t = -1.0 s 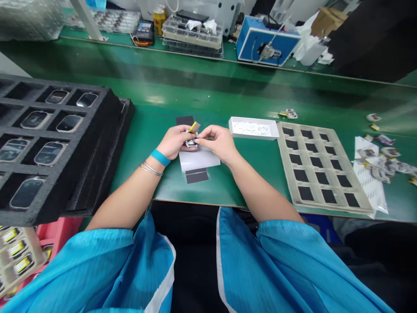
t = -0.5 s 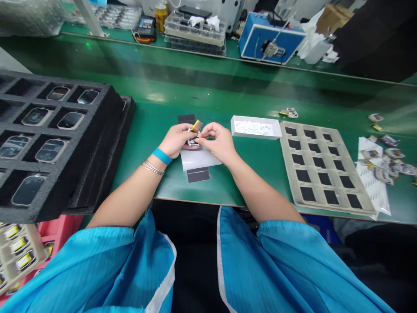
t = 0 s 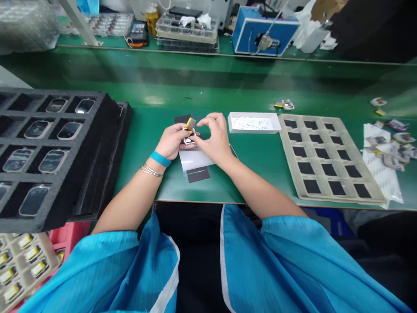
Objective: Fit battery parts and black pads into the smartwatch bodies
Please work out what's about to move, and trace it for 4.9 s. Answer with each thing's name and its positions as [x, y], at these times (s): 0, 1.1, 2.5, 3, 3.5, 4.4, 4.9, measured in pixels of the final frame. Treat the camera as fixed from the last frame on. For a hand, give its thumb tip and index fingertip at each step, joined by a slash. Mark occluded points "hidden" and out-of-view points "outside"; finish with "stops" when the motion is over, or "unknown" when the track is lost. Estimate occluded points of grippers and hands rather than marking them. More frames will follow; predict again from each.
smartwatch body with yellow battery: [190, 136] [192, 131] outside outside outside stops
smartwatch body with yellow battery: [287, 104] [287, 104] [287, 104] [287, 104] [259, 111] [199, 126] [200, 124]
left hand: [194, 134]/[194, 129] [198, 134]/[196, 123] [1, 156]/outside [3, 144]/outside unknown
right hand: [193, 135]/[196, 127] [193, 136]/[191, 122] [193, 134]/[193, 126] [240, 84]/[236, 78] [257, 103]/[263, 100] [205, 127]/[204, 123] [201, 134]/[196, 135]

